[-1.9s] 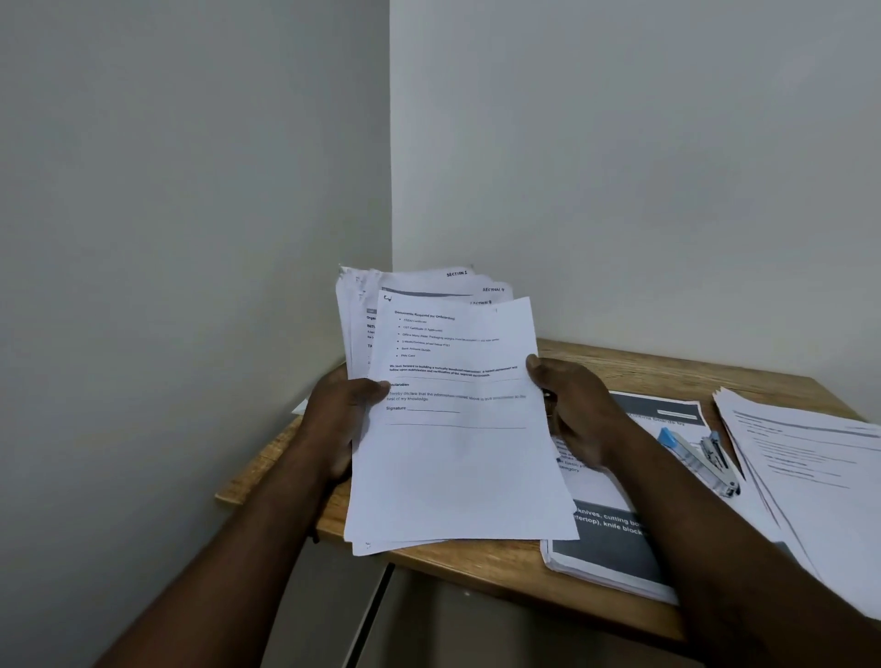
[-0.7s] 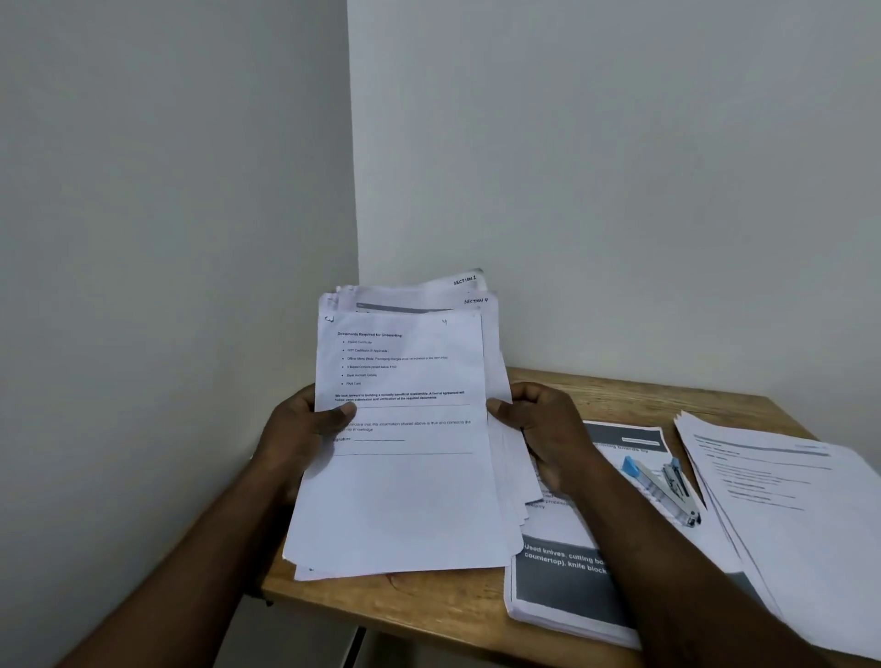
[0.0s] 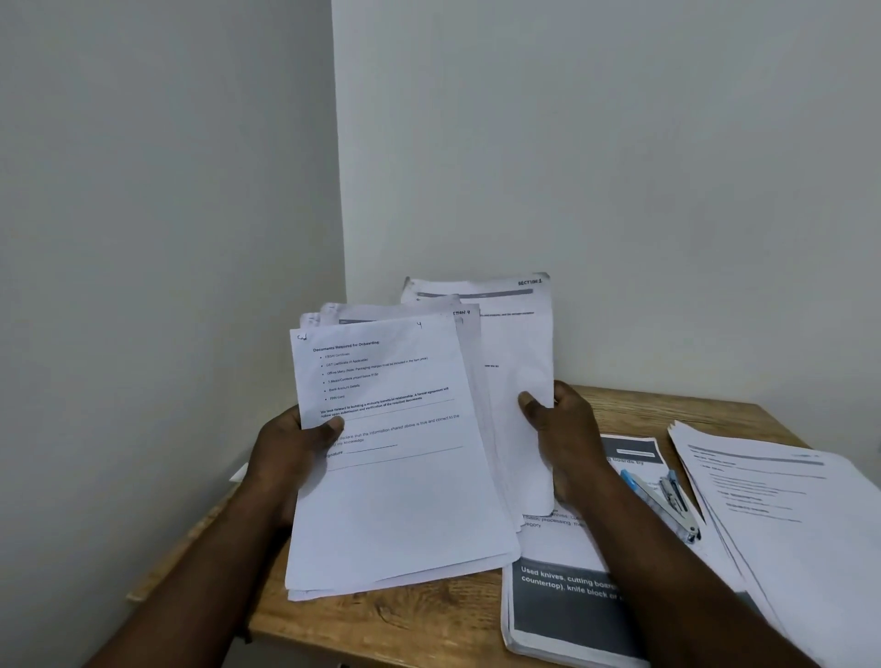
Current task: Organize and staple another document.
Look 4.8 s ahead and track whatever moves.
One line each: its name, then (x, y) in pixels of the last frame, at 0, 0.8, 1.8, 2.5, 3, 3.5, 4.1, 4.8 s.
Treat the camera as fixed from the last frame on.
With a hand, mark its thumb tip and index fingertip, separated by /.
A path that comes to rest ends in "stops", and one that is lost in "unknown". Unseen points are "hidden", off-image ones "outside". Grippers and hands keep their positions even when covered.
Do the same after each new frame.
stack of printed papers: (396, 452) (402, 449) (404, 446) (388, 436) (412, 447) (415, 447) (407, 441) (409, 436)
creased printed sheet: (507, 379) (540, 368) (563, 357) (521, 358) (423, 439) (416, 437) (404, 433) (399, 428)
left hand: (341, 428)/(344, 408) (343, 427)/(345, 407) (340, 426)/(337, 404) (323, 416)/(319, 398) (354, 422)/(353, 404) (330, 388)/(348, 396) (348, 425)/(348, 396) (338, 418)/(337, 401)
right hand: (521, 393)/(523, 386) (576, 378)/(577, 376) (597, 356)/(587, 347) (553, 379)/(556, 377) (473, 414)/(480, 410) (462, 422)/(467, 420) (484, 401)/(490, 375) (485, 393)/(507, 371)

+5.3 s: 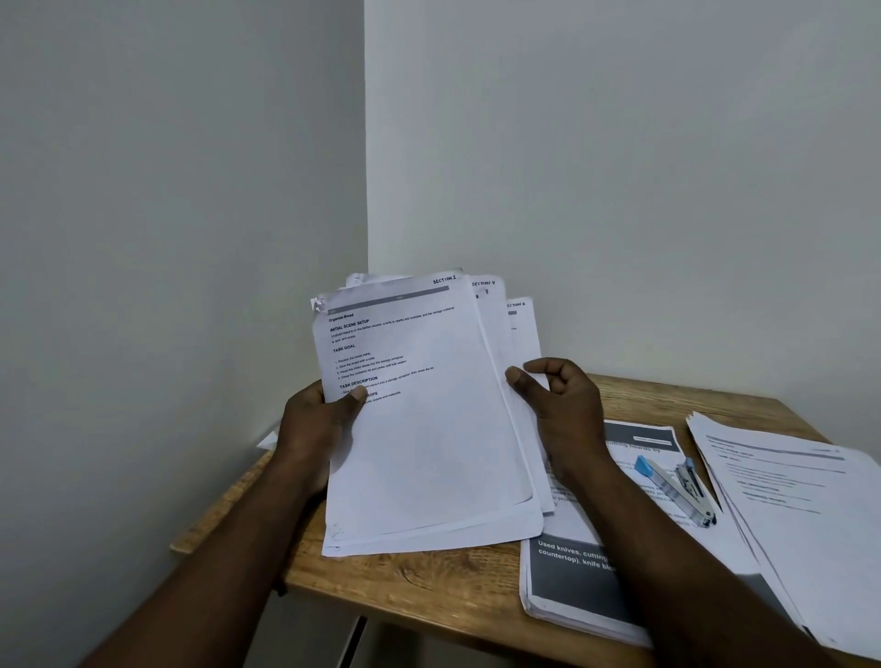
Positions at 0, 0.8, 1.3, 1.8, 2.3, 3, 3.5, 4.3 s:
creased printed sheet: (421, 406) (417, 403) (415, 394) (415, 396) (421, 396) (423, 395) (429, 413) (431, 423)
left hand: (365, 395)/(364, 381) (359, 395)/(358, 374) (356, 392)/(358, 377) (358, 393)/(359, 376) (366, 395)/(369, 375) (367, 397)/(369, 373) (375, 404)/(367, 379) (376, 411)/(375, 381)
right hand: (508, 372)/(526, 366) (497, 373)/(498, 393) (514, 371)/(510, 393) (522, 371)/(509, 376) (522, 365)/(529, 344) (519, 369)/(521, 375) (542, 363)/(531, 368) (539, 366)/(539, 371)

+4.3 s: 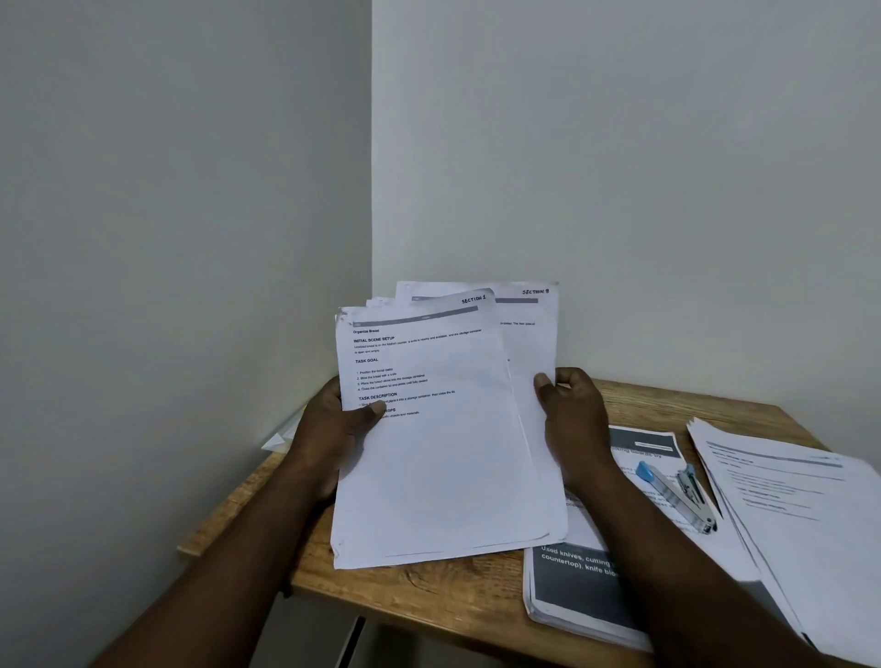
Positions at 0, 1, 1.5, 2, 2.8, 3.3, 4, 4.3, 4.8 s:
printed sheet: (526, 379) (614, 342) (451, 423) (426, 413) (427, 406) (417, 386) (418, 393) (433, 398) (431, 398)
left hand: (381, 415)/(380, 385) (371, 410)/(383, 388) (401, 388)/(399, 391) (383, 408)/(389, 379) (371, 414)/(368, 383) (361, 404)/(362, 385) (363, 403)/(369, 385) (374, 404)/(371, 386) (372, 405)/(373, 386)
right hand: (542, 371)/(542, 376) (651, 357)/(657, 357) (505, 386)/(513, 378) (510, 395)/(515, 380) (507, 385)/(517, 390) (536, 373)/(536, 377) (533, 376)/(528, 382) (512, 387)/(508, 393) (507, 379)/(499, 401)

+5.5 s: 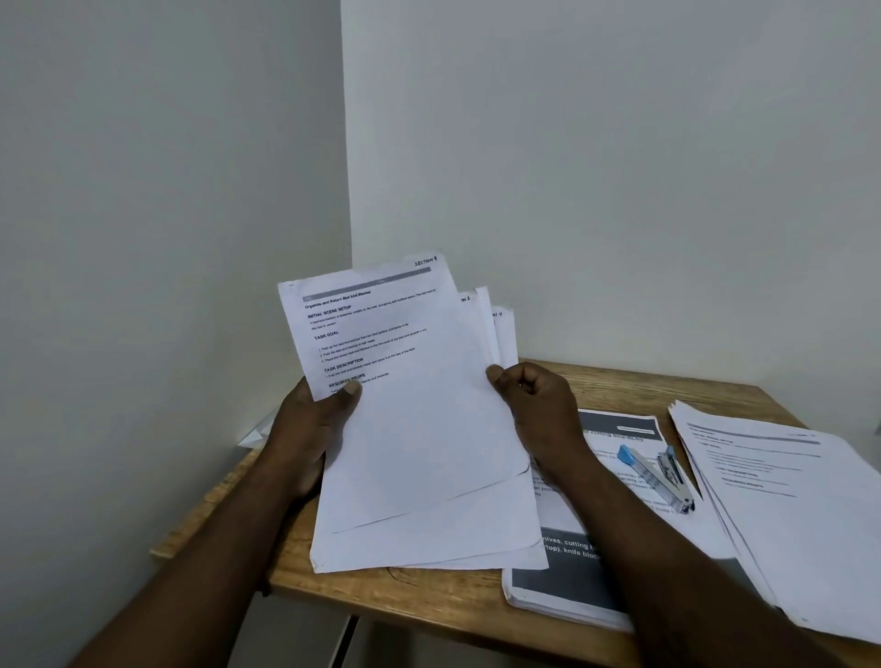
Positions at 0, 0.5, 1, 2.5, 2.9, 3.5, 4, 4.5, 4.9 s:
stack of printed papers: (418, 420) (403, 417) (408, 421) (431, 415) (434, 411) (430, 407) (425, 410) stops
printed sheet: (405, 388) (372, 372) (391, 391) (416, 409) (409, 406) stops
left hand: (358, 389)/(359, 360) (337, 382)/(333, 365) (361, 407)/(356, 369) (370, 421)/(378, 393) stops
right hand: (490, 369)/(501, 397) (466, 385)/(475, 401) (481, 404)/(470, 392) (514, 378)/(513, 357) (506, 373)/(534, 339) (501, 364)/(514, 338) (486, 369)/(487, 368) (499, 360)/(517, 339) (483, 369)/(487, 367)

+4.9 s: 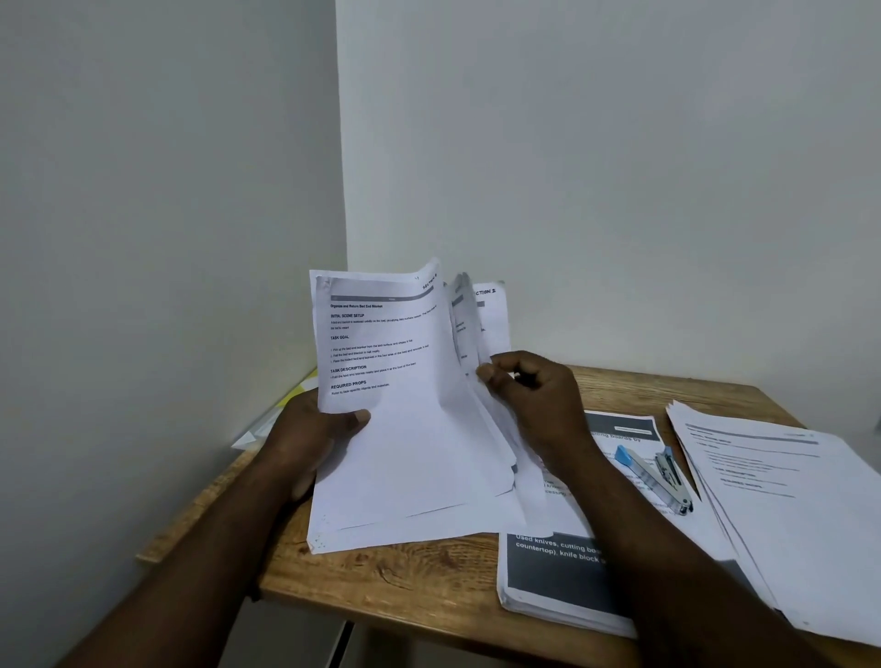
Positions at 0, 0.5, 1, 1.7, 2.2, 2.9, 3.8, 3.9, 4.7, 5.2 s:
stack of printed papers: (420, 413) (414, 412) (416, 410) (422, 401) (415, 397) (422, 403) stops
printed sheet: (405, 402) (400, 401) (402, 401) (391, 384) (396, 381) (402, 391) (402, 389) (399, 386) (406, 387) (409, 393)
left hand: (365, 421)/(369, 397) (371, 423)/(369, 396) (362, 422)/(367, 393) (360, 416)/(367, 386) (361, 411)/(367, 382) (356, 419)/(364, 390) (351, 414)/(360, 391) (348, 413)/(359, 391) (355, 417)/(364, 391) (363, 413)/(369, 392)
right hand: (478, 368)/(483, 366) (455, 389)/(472, 394) (469, 375)/(478, 377) (509, 364)/(536, 347) (479, 375)/(482, 382) (487, 380)/(485, 387) (504, 373)/(500, 392) (506, 371)/(501, 392) (506, 368)/(500, 389) (500, 359)/(507, 399)

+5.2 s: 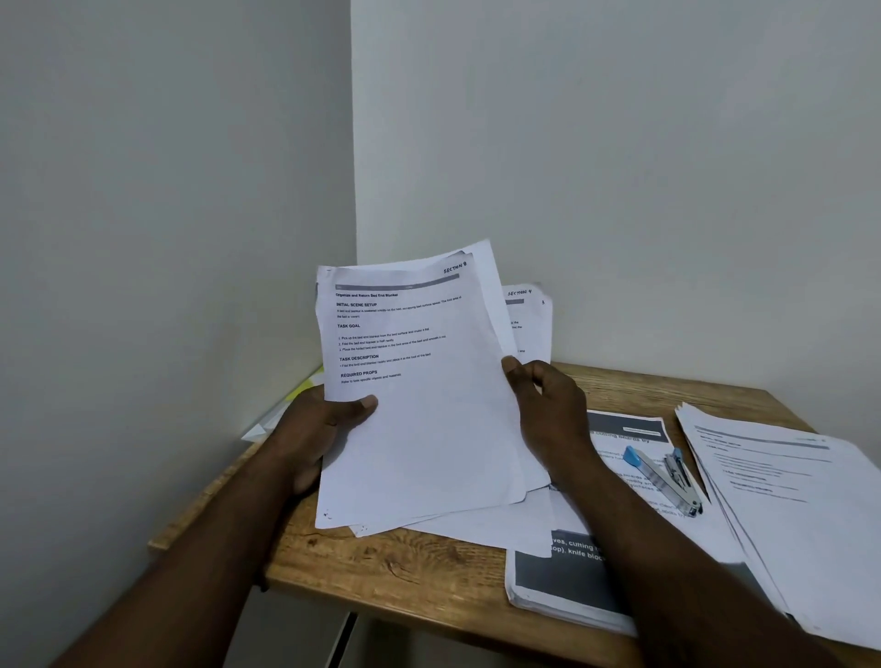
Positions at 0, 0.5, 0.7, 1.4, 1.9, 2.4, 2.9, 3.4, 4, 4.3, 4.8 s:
stack of printed papers: (434, 394) (429, 398) (430, 400) (432, 394) (432, 394) (428, 390) (444, 387) (454, 394) stops
printed sheet: (418, 388) (406, 386) (405, 387) (401, 380) (403, 380) (393, 377) (395, 386) (410, 398) (439, 395) stops
left hand: (372, 408)/(378, 387) (364, 404)/(372, 385) (363, 403)/(371, 385) (360, 405)/(366, 385) (362, 405)/(370, 386) (362, 395)/(364, 374) (363, 402)/(360, 368) (372, 412)/(378, 382) (397, 395)/(408, 377) (396, 397)/(403, 373) (403, 397)/(401, 370)
right hand: (509, 357)/(516, 396) (518, 371)/(516, 382) (513, 372)/(503, 373) (497, 367)/(498, 382) (495, 369)/(498, 378) (508, 355)/(504, 381) (550, 367)/(552, 343) (558, 374)/(563, 337) (535, 380)/(558, 324) (523, 375)/(570, 318) (527, 376)/(568, 315)

